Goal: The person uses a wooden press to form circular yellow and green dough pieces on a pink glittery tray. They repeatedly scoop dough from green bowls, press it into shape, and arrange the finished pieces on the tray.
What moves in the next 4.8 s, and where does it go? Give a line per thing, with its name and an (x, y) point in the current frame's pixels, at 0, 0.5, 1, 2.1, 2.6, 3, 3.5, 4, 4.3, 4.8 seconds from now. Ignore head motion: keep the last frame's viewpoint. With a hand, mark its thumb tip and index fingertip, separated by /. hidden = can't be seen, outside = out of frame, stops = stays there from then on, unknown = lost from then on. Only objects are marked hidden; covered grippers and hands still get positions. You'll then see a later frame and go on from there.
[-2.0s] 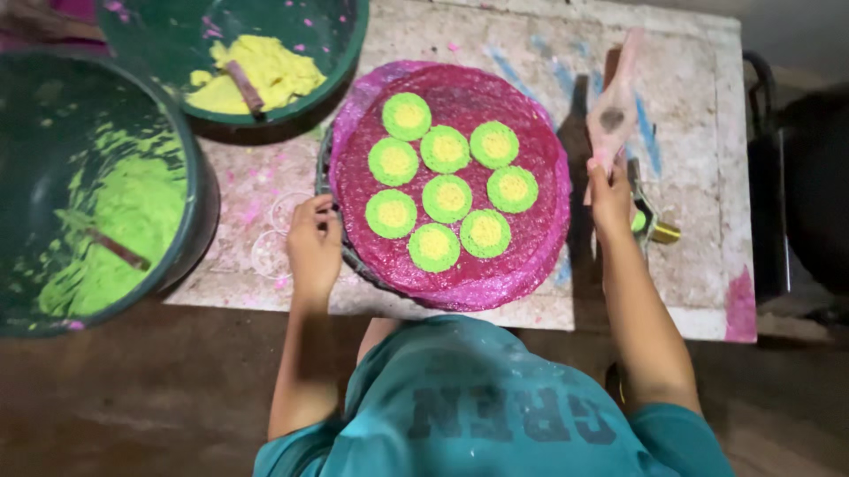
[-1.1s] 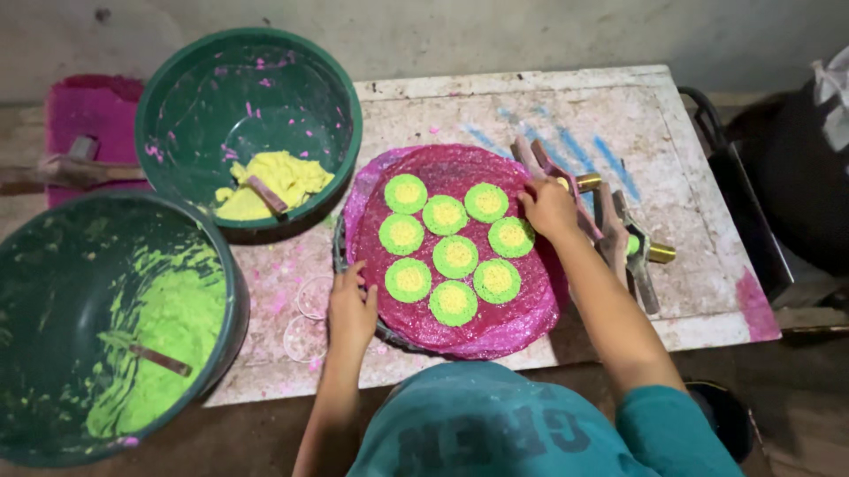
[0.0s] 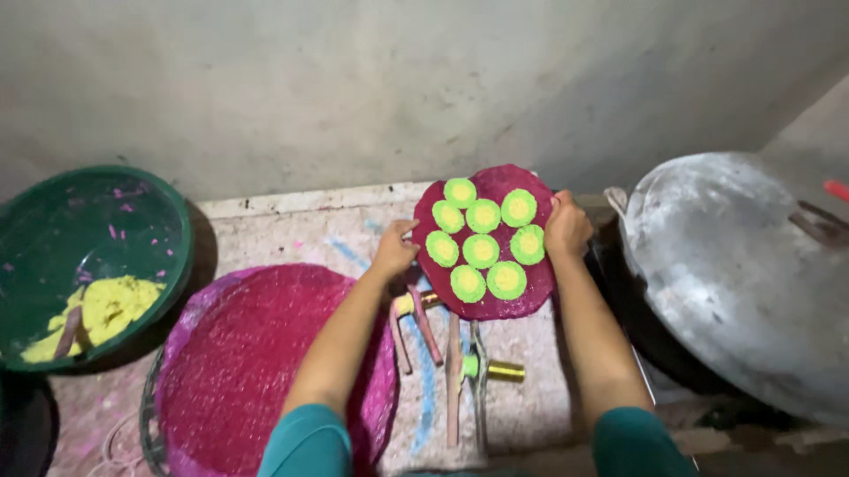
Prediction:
wooden press with yellow dough: (414, 307) (414, 307) (414, 307) (414, 307) (416, 295) (436, 264) (361, 310) (349, 322) (320, 346) (224, 398)
wooden press with green dough: (468, 366) (468, 366) (448, 362) (298, 399) (205, 441) stops
small white plastic ring: (111, 472) (111, 472) (111, 472) (111, 472) (173, 421) (199, 418) (112, 437) (130, 437) (172, 430) (132, 458)
left hand: (420, 243)/(422, 216) (358, 265)/(355, 246) (115, 423)/(100, 402) outside (121, 473)/(123, 465) (136, 461)/(142, 438) (88, 472)/outside (125, 470)/(135, 462) (173, 462)/(176, 438) (16, 403)/(46, 390)
right hand: (554, 199)/(557, 199) (525, 266)/(537, 246) (447, 372)/(465, 336) (400, 395)/(420, 361) (407, 340)/(429, 295) (424, 317)/(429, 309) (332, 389)/(338, 358) (307, 406)/(321, 357) (298, 416)/(291, 396) (233, 397)/(274, 445)

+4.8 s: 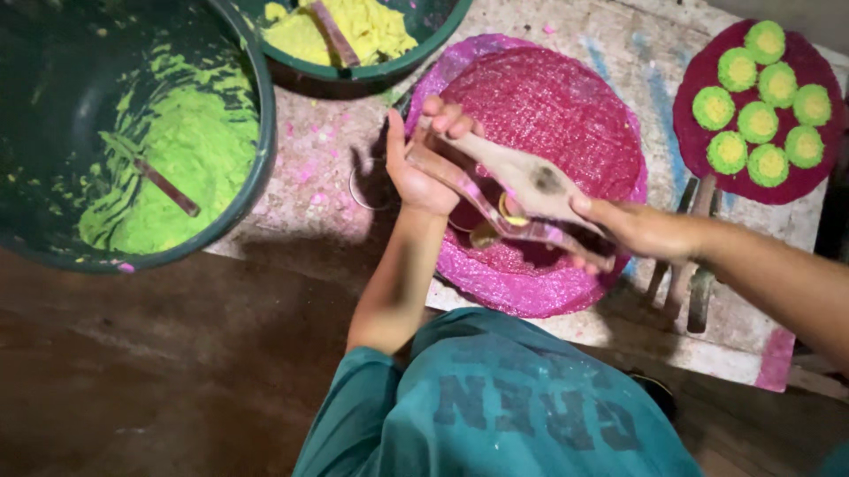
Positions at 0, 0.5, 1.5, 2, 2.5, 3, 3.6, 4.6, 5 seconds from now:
wooden press with yellow dough: (528, 189) (502, 187) (632, 140) (706, 171) (702, 173) (644, 179) (486, 158) (517, 158) (647, 137)
glittery red mesh mat: (533, 152) (533, 152) (533, 152) (533, 152) (530, 158) (522, 155) (525, 170) stops
small white plastic ring: (466, 215) (466, 215) (466, 202) (486, 136) (477, 146) (474, 176) (476, 185) (476, 185) (466, 182)
left hand: (385, 113)/(429, 112) (374, 128)/(398, 136) (471, 217)/(453, 142) (476, 167)/(451, 93) (443, 178)/(449, 147) (463, 203)/(463, 167) (373, 85)/(392, 103) (422, 87)/(429, 112) (459, 216)/(462, 139)
right hand: (583, 198)/(571, 253) (537, 197)/(556, 243) (684, 168)/(638, 208) (769, 225)/(669, 223) (756, 227)/(664, 235) (696, 216)/(619, 228) (526, 164)/(545, 210) (551, 160)/(565, 194) (698, 170)/(644, 204)

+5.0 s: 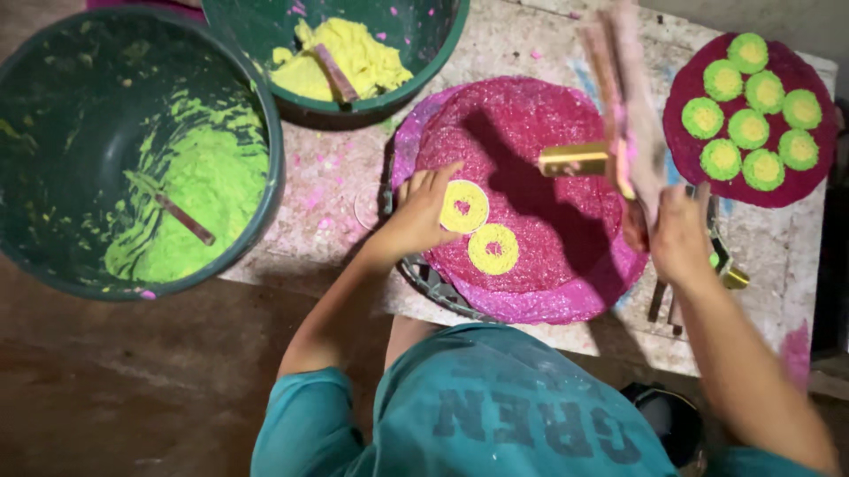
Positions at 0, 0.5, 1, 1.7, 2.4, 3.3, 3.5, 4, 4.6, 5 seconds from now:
wooden press with yellow dough: (629, 156) (698, 236) outside (337, 333) outside outside outside outside (158, 102) (177, 134)
small white plastic ring: (462, 207) (495, 162) (478, 156) stops
wooden spatula with yellow dough: (334, 73) (334, 73) (334, 73) (334, 73) (346, 72) (334, 59) (314, 62) (339, 72) (307, 139) (274, 151)
left hand: (457, 239)/(455, 167) (517, 227)/(540, 124) outside/(502, 466) (265, 382)/(312, 373) outside outside outside (125, 6)/outside (176, 143)/(176, 107) (180, 149)/(174, 118)
right hand: (675, 184)/(631, 219) (686, 306)/(643, 300) outside (482, 344)/(479, 345) (324, 55)/(338, 52) (312, 45)/(318, 51) (302, 69)/(282, 56) (312, 77)/(315, 77) (222, 162)/(193, 124) (180, 179)/(173, 158)

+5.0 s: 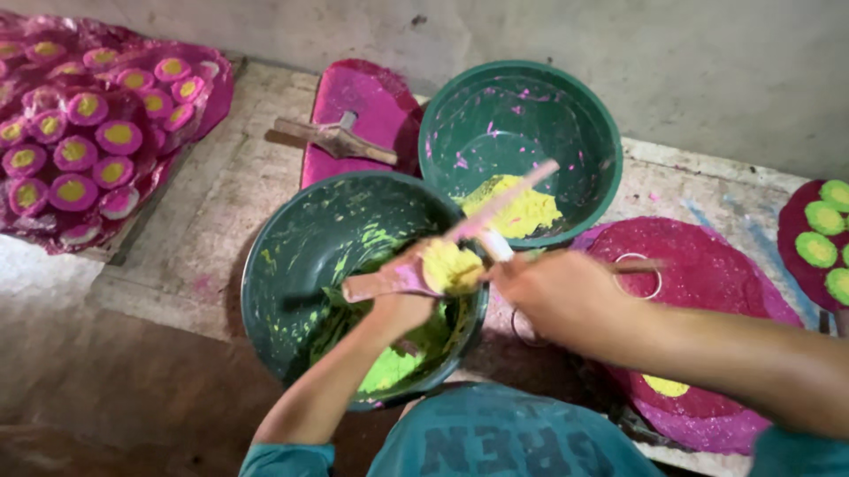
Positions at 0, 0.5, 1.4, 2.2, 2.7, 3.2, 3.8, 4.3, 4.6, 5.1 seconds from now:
wooden press with yellow dough: (448, 258) (435, 256) (440, 261) (382, 203) (334, 167) (550, 295) (696, 413) outside outside outside
round tray with pink mesh cover: (683, 334) (683, 334) (683, 334) (683, 334) (683, 334) (683, 334) (683, 334) (681, 323) (660, 322) (696, 329)
small white plastic ring: (637, 277) (637, 277) (637, 277) (637, 277) (637, 277) (637, 277) (637, 277) (637, 277) (637, 277) (641, 318)
wooden spatula with yellow dough: (544, 269) (540, 274) (527, 281) (481, 276) (509, 227) (549, 210) stops
left hand: (447, 269)/(450, 247) (437, 263)/(440, 237) (444, 277)/(445, 241) (412, 232)/(392, 189) (359, 199)/(336, 175) (519, 344)/(535, 308) (662, 440)/(685, 421) (620, 272)/(585, 234) (594, 296)/(564, 272) (624, 363)/(633, 336)
right hand: (520, 288)/(510, 274) (525, 291)/(505, 273) (498, 295)/(496, 280) (492, 292)/(481, 264) (513, 248)/(505, 231) (648, 248)/(584, 195) (719, 461)/(787, 409) outside/(808, 434) outside/(841, 440) outside/(792, 394)

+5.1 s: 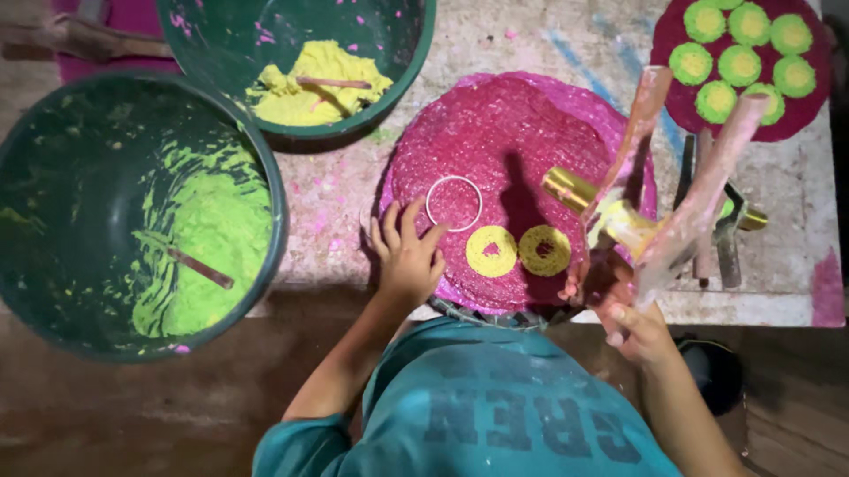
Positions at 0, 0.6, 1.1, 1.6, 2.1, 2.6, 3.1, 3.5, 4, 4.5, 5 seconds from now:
wooden press with yellow dough: (639, 232) (512, 222) (485, 183) (486, 166) (505, 186) (673, 196) (705, 227) (687, 198) (653, 189) (617, 197) (516, 210)
glittery red mesh mat: (504, 192) (498, 166) (498, 166) (498, 166) (498, 166) (498, 166) (506, 181) (500, 191) stops
round tray with pink mesh cover: (517, 200) (511, 184) (511, 184) (511, 184) (511, 184) (511, 184) (519, 191) (514, 186) (505, 180) stops
small white plastic ring: (454, 203) (451, 207) (451, 207) (451, 207) (451, 207) (455, 209) (470, 135) (470, 135) (444, 221) (446, 235) (445, 233)
left hand: (440, 253)/(446, 224) (385, 143)/(441, 99) (368, 119)/(381, 119) (380, 94)/(395, 101) (396, 129)/(425, 113) (452, 243)/(453, 162) (423, 153)/(406, 123) (435, 242)/(418, 196) (447, 268)/(449, 245) (451, 262)/(446, 259) (365, 176)/(434, 142)
right hand: (619, 308)/(584, 262) (576, 233)/(538, 283) (524, 201)/(530, 253) (521, 191)/(529, 219) (550, 206)/(564, 251) (719, 253)/(631, 230) (735, 288)/(643, 266) (720, 256)/(634, 240) (696, 248)/(610, 233) (660, 247)/(577, 237) (571, 238)/(543, 274)

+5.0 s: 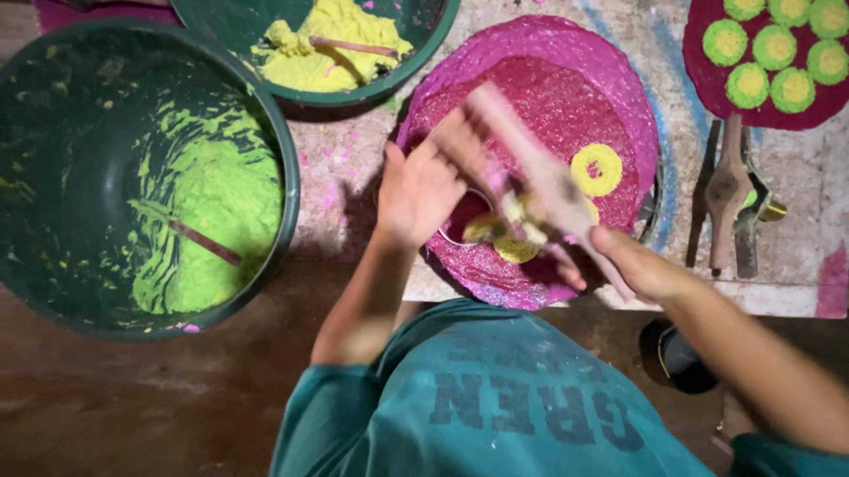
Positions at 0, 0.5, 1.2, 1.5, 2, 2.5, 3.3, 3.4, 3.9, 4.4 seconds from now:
wooden press with yellow dough: (541, 196) (485, 184) (468, 176) (501, 183) (647, 165) (657, 185) (676, 199) (672, 199) (670, 201) (666, 203)
left hand: (389, 151)/(462, 118) (337, 132)/(381, 145) (331, 118)/(367, 136) (378, 133)/(405, 147) (471, 249)/(464, 176) (482, 246)/(483, 186) (480, 206)/(485, 202) (480, 202)/(482, 199) (464, 250)/(462, 176) (475, 237)/(467, 172)
right hand: (594, 228)/(559, 262) (526, 200)/(540, 238) (502, 192)/(515, 210) (542, 192)/(562, 223) (692, 212)/(623, 215) (688, 235)/(618, 242) (698, 250)/(625, 251) (693, 249)/(623, 251) stops

